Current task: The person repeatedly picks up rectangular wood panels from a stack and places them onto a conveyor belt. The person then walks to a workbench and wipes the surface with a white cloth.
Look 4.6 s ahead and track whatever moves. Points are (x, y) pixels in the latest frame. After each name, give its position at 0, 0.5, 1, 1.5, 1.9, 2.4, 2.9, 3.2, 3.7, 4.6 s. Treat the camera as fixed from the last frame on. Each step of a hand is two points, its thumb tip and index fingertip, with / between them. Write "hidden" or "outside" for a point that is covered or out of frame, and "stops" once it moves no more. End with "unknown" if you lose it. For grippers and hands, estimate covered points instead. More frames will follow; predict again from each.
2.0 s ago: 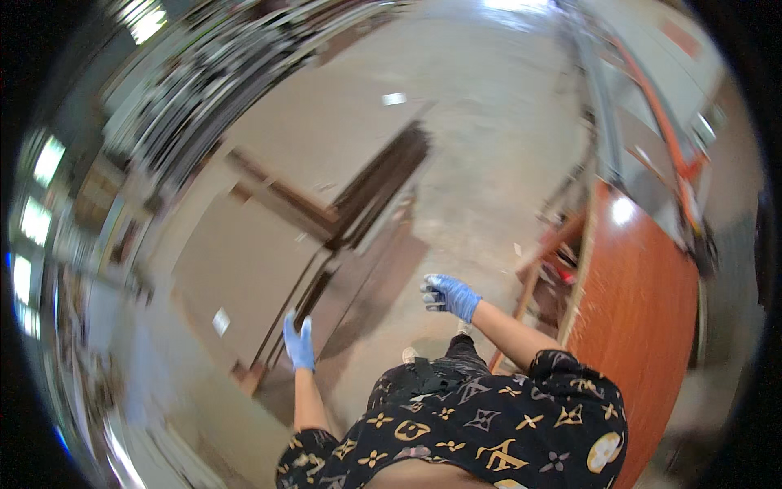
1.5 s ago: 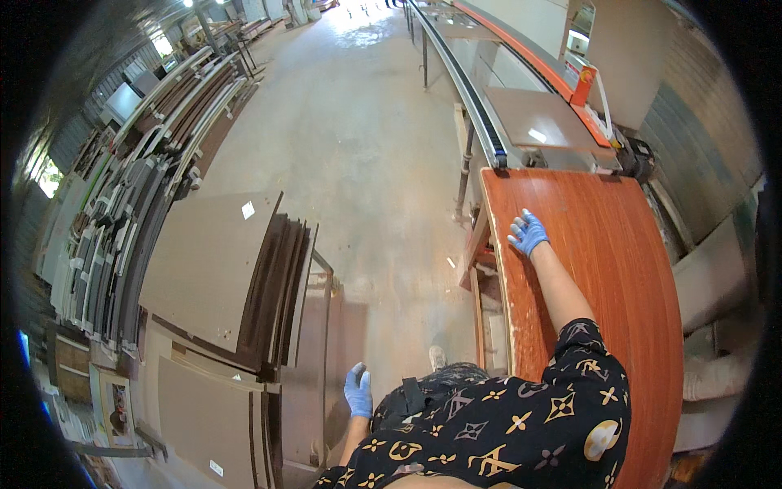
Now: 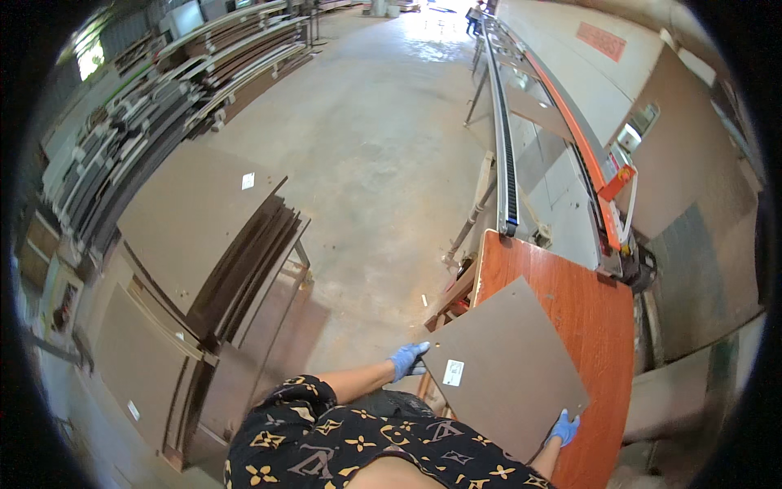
brown wood panel with white label: (507, 367) (374, 354) (227, 396) (140, 361) stops
brown wood panel with white label: (538, 109) (538, 109) (538, 109) (538, 109) (538, 109) (538, 109) (579, 214) (584, 251) (504, 368) (200, 403)
left hand: (429, 343)/(432, 348) (271, 366)/(286, 363) (228, 453)/(230, 440) (163, 411)/(152, 405) (261, 399)/(260, 389) (315, 366)/(314, 358) (319, 364)/(316, 357) (332, 359)/(331, 354) (426, 363)/(423, 356) (163, 445)/(168, 426)
right hand: (566, 412)/(579, 417) (501, 339)/(493, 335) (294, 328)/(298, 325) (244, 379)/(242, 372) (440, 311)/(438, 321) (534, 243)/(524, 247) (538, 245)/(530, 248) (545, 308)/(532, 309) (551, 422)/(569, 426) (344, 353)/(342, 355)

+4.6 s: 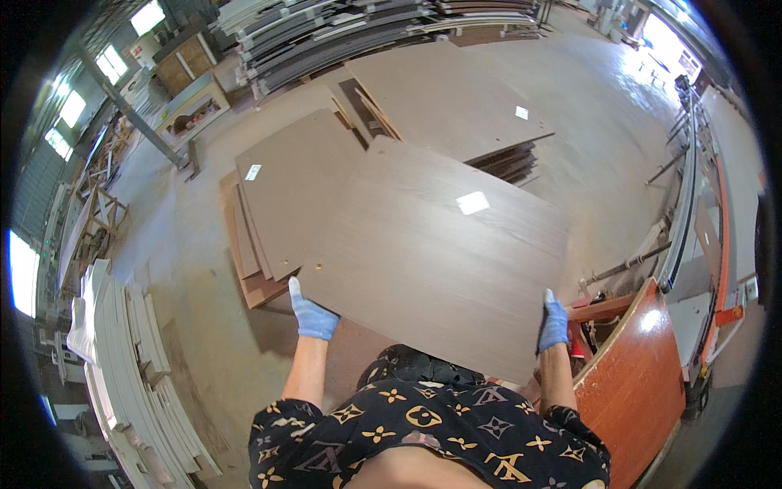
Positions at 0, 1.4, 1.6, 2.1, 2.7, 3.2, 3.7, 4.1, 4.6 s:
brown wood panel with white label: (434, 257) (320, 175) stops
brown wood panel with white label: (707, 238) (707, 238) (707, 238) (718, 297) (670, 355) (638, 328) (528, 202) (466, 155) (440, 104)
left hand: (297, 276)/(321, 261) (503, 287)/(505, 275) (511, 280)/(511, 269) (509, 280)/(507, 270) (580, 330)/(574, 326) (595, 285)/(589, 294) (469, 169)/(468, 170) (435, 184)/(434, 184) (460, 187)/(450, 161)
right hand: (550, 291)/(540, 293) (649, 313)/(643, 314) (667, 309)/(656, 312) (668, 327)/(658, 329) (623, 411)/(624, 415) (614, 433)/(604, 426) (598, 243)/(593, 245) (531, 184)/(532, 187) (550, 225)/(546, 223)

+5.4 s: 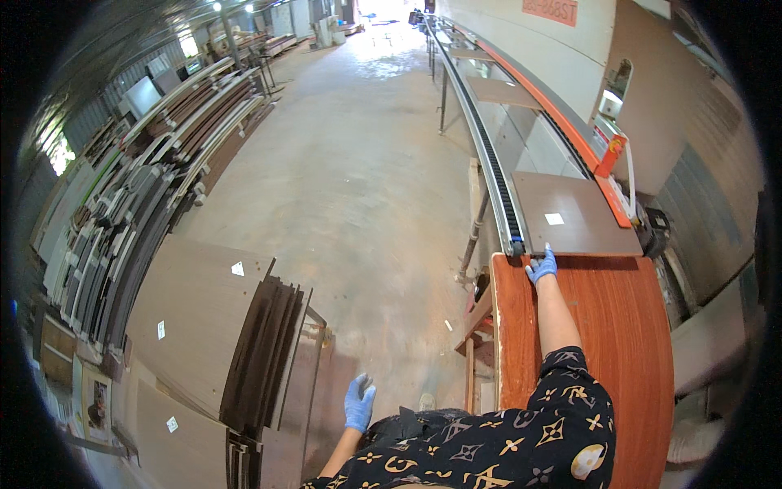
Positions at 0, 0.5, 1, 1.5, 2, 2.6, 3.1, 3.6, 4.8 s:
brown wood panel with white label: (572, 215) (586, 249) (549, 371) (446, 350) (254, 325) (198, 312) stops
brown wood panel with white label: (501, 92) (501, 92) (501, 92) (501, 92) (501, 92) (501, 92) (501, 92) (570, 230) (353, 353)
left hand: (374, 389)/(366, 376) (394, 370)/(389, 359) (467, 373)/(469, 373) (356, 341)/(360, 346) (213, 364)/(194, 355) (256, 359)/(239, 346) (356, 372)/(347, 360) (361, 385)/(351, 375) (284, 362)/(295, 359)
right hand: (549, 242)/(538, 247) (579, 296)/(570, 297) (598, 409)/(615, 408) (561, 368)/(554, 366) (326, 317)/(333, 310) (474, 321)/(474, 326) (551, 241)/(547, 247) (572, 272)/(562, 273) (510, 375)/(503, 372)

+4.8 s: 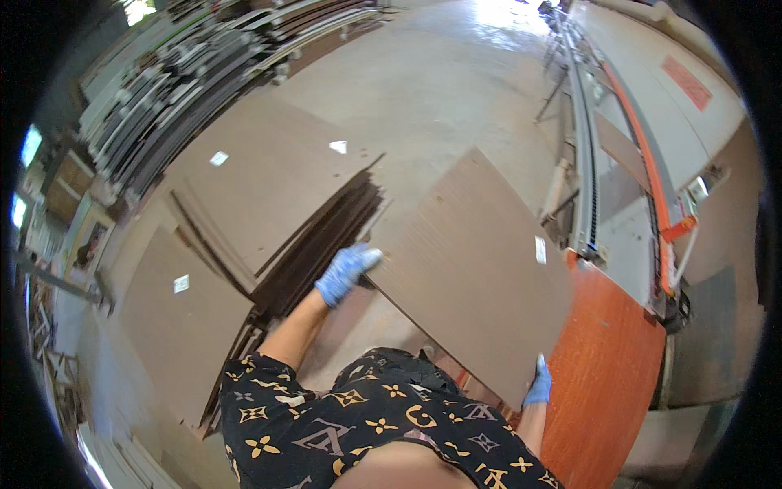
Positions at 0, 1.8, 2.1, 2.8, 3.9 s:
brown wood panel with white label: (474, 271) (251, 172) stops
brown wood panel with white label: (621, 152) (621, 152) (634, 248) (609, 326) (404, 241)
left hand: (378, 256)/(384, 257) (424, 315)/(416, 298) (411, 334)/(401, 319) (463, 328)/(461, 314) (261, 230)/(273, 222)
right hand: (541, 356)/(533, 352) (593, 274)/(594, 269) (610, 256)/(602, 254) (565, 358)/(556, 359) (518, 282)/(508, 279)

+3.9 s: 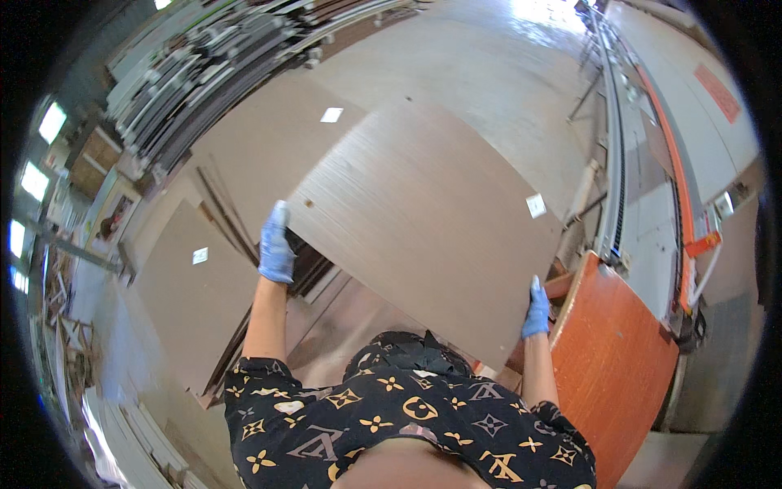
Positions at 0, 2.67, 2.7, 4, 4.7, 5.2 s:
brown wood panel with white label: (422, 226) (284, 143) (284, 143) (284, 143) (284, 143) hidden
narrow brown wood panel with white label: hidden (662, 249) (663, 257) (604, 379) (414, 187) (277, 155)
left hand: (280, 206)/(294, 199) (441, 320)/(435, 307) (439, 320)/(433, 307) (574, 365)/(570, 367) (398, 243)/(395, 231) (312, 184)/(316, 178)
right hand: (535, 280)/(526, 276) (654, 277)/(647, 278) (654, 281)/(647, 281) (525, 449)/(520, 439) (551, 307)/(541, 290) (509, 324)/(502, 316)

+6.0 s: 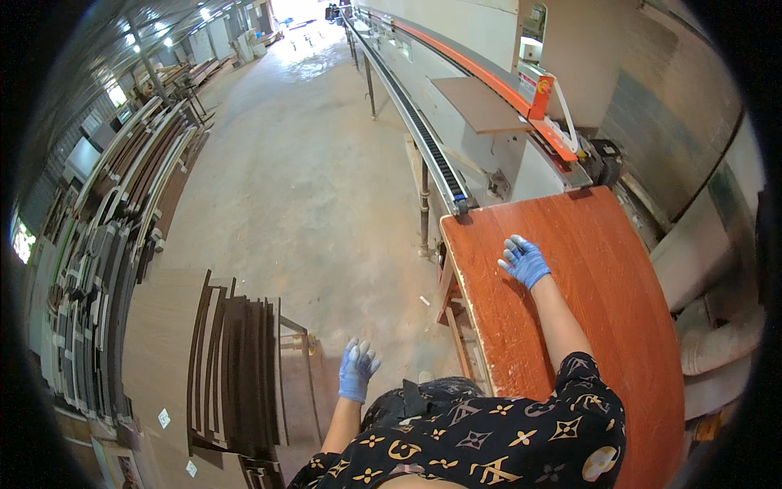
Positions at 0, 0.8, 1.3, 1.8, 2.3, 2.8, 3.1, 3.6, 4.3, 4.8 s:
narrow brown wood panel with white label: (479, 104) (479, 104) (536, 151) (555, 214) (514, 271) (249, 304) (183, 334) (156, 376) (156, 376) hidden
left hand: (354, 349)/(354, 340) (340, 403)/(340, 400) (340, 396)/(338, 393) (461, 301)/(458, 295) (494, 312)/(489, 302) (277, 361)/(272, 355) (200, 384)/(213, 391) (273, 242)/(273, 242) (278, 232)/(279, 237) (263, 139)/(264, 144)
right hand: (519, 237)/(514, 237) (515, 173)/(505, 178) (540, 196)/(534, 198) (567, 289)/(558, 288) (551, 375)/(538, 371) (356, 276)/(344, 272) (223, 275)/(227, 272) (283, 211)/(282, 219) (326, 138)/(327, 141) (344, 129)/(346, 131)

